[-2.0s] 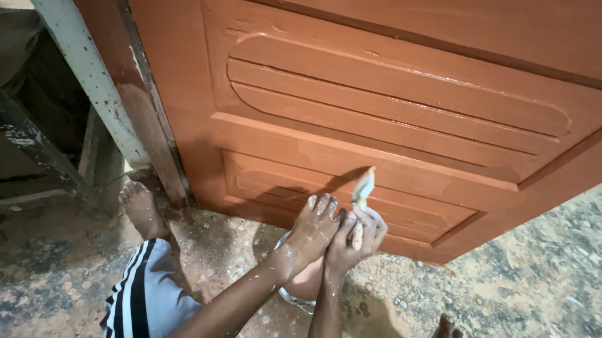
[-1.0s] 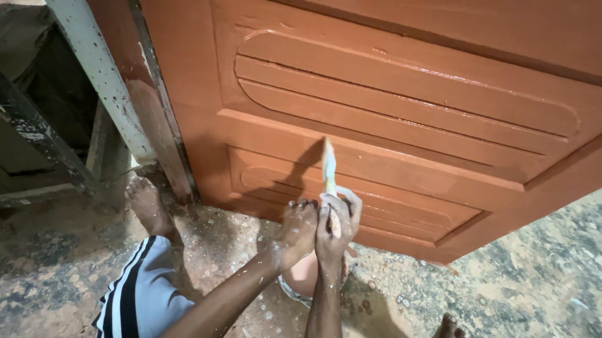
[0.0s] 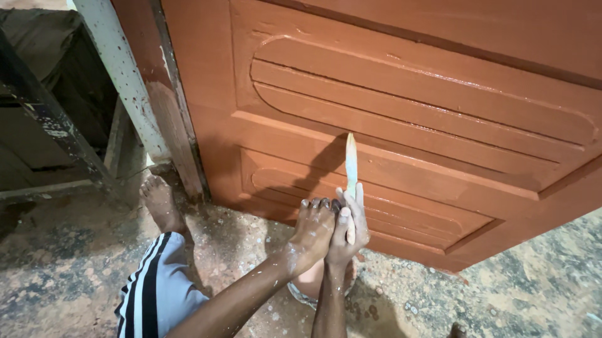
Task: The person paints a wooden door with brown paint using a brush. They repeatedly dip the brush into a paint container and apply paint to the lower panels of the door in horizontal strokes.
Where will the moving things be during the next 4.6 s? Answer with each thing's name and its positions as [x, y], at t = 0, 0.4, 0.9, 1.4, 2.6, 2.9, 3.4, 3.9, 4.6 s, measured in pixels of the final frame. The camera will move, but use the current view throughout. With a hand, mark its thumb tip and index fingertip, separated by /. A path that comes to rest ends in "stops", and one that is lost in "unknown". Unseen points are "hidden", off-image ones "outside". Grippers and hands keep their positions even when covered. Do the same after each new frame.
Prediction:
paintbrush with pale handle: [352, 184] [344, 181] [346, 173] [346, 184] [349, 173] [347, 176] [325, 171] [362, 180] [382, 184]
left hand: [337, 221]/[336, 210] [339, 225]/[339, 211] [359, 211]/[368, 207] [353, 227]/[358, 211] [351, 242]/[358, 234] [349, 239]/[356, 232] [350, 237]/[357, 233] [357, 235]/[367, 234] [370, 233]/[381, 236]
right hand: [347, 209]/[347, 193] [353, 203]/[350, 189] [364, 192]/[359, 173] [347, 196]/[348, 182] [344, 190]/[347, 175] [346, 194]/[349, 179] [324, 192]/[325, 177] [346, 197]/[347, 185] [360, 199]/[361, 187]

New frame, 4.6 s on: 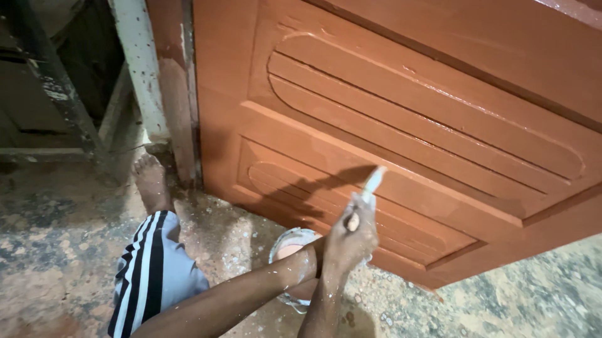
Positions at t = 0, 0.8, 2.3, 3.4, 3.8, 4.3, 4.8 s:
paintbrush with pale handle: [367, 195] [365, 197] [358, 198] [379, 217] [336, 205] [354, 211] [373, 220]
left hand: [347, 243]/[359, 248] [343, 243]/[356, 250] [342, 247]/[356, 248] [356, 228]/[379, 230] [316, 217]/[318, 209] [334, 232]/[354, 232] [349, 239]/[368, 243]
right hand: [342, 206]/[346, 194] [362, 212]/[361, 203] [352, 217]/[349, 208] [338, 222]/[336, 215] [327, 219]/[324, 213] [330, 229]/[327, 223] [335, 227]/[332, 221]

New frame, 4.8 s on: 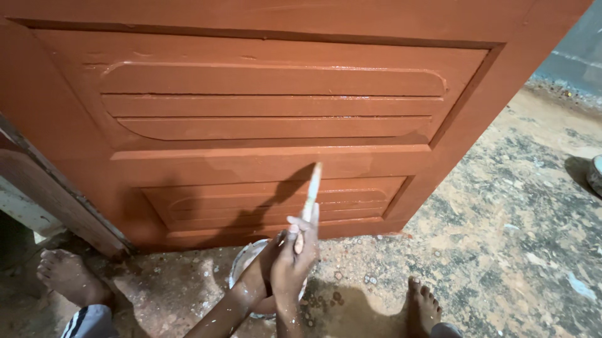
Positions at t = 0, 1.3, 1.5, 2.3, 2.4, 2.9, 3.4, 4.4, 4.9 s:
paintbrush with pale handle: [309, 204] [298, 204] [297, 198] [270, 197] [265, 199] [308, 198] [279, 192] [295, 202] [312, 205]
left hand: [298, 231]/[317, 226] [291, 252]/[300, 242] [285, 234]/[300, 235] [282, 239]/[297, 235] [281, 243]/[295, 237] [283, 227]/[298, 228] [290, 251]/[292, 235] [284, 240]/[301, 235] [280, 233]/[297, 231]
right hand: [278, 229]/[273, 224] [289, 224]/[283, 218] [282, 226]/[279, 219] [269, 225]/[264, 222] [266, 226]/[261, 224] [289, 221]/[287, 213] [277, 222]/[272, 215] [287, 225]/[282, 219] [300, 226]/[297, 219]

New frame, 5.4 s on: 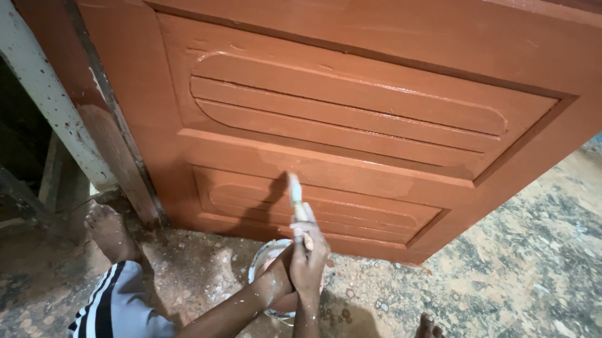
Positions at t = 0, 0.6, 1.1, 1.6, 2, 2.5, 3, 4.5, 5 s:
paintbrush with pale handle: [299, 207] [289, 209] [336, 207] [337, 214] [310, 206] [320, 212] [332, 214] [325, 212] [344, 224]
left hand: [300, 242]/[316, 248] [301, 238]/[317, 245] [304, 236]/[323, 240] [293, 239]/[313, 241] [311, 261]/[316, 250] [302, 236]/[315, 238] [301, 239]/[315, 237] [303, 235]/[321, 236] [299, 225]/[313, 231]
right hand: [300, 231]/[297, 226] [295, 233]/[291, 230] [318, 230]/[315, 223] [318, 236]/[316, 230] [297, 235]/[292, 238] [314, 235]/[312, 221] [320, 232]/[320, 219] [312, 231]/[307, 224] [322, 235]/[320, 225]

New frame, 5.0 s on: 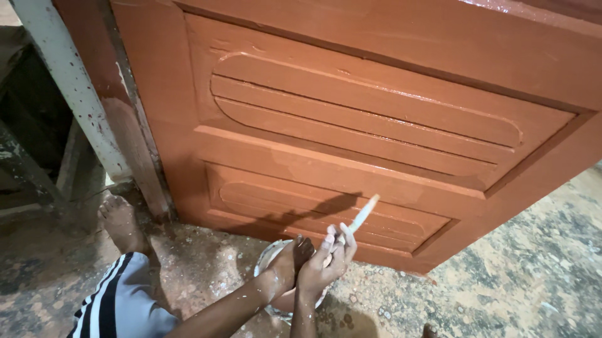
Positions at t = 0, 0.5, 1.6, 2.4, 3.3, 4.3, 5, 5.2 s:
paintbrush with pale handle: [352, 228] [307, 219] [338, 220] [325, 219] [323, 223] [302, 214] [307, 212] [328, 217]
left hand: [306, 227]/[320, 234] [308, 250]/[317, 246] [303, 234]/[316, 238] [312, 257]/[318, 244] [300, 238]/[316, 240] [313, 253]/[319, 251] [309, 258]/[315, 249] [297, 239]/[315, 239]
right hand: [329, 238]/[328, 227] [309, 236]/[303, 226] [323, 235]/[317, 230] [319, 234]/[315, 227] [317, 233]/[314, 224] [297, 232]/[293, 230] [298, 231]/[294, 229] [312, 231]/[308, 226]

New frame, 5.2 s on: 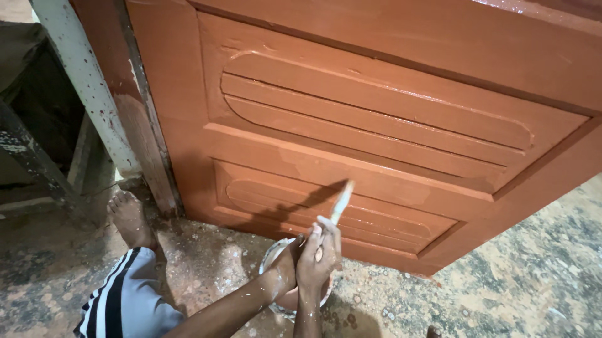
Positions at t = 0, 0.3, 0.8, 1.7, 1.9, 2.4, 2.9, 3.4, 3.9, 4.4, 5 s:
paintbrush with pale handle: [335, 217] [319, 211] [324, 219] [302, 201] [274, 201] [310, 205] [291, 190] [274, 185] [308, 194] [286, 195] [268, 203]
left hand: [303, 238]/[320, 238] [315, 251]/[322, 247] [293, 236]/[309, 235] [296, 235]/[304, 228] [301, 251]/[306, 240] [297, 236]/[307, 231] [300, 233]/[311, 231] [305, 250]/[309, 235] [300, 243]/[309, 237] [299, 250]/[308, 245] [304, 258]/[311, 253]
right hand: [318, 230]/[314, 225] [304, 227]/[303, 221] [299, 227]/[299, 220] [284, 217]/[283, 215] [265, 220]/[265, 213] [290, 218]/[291, 213] [280, 209]/[278, 205] [265, 205]/[264, 200] [282, 207]/[283, 203] [275, 213]/[275, 209] [262, 223]/[262, 217]

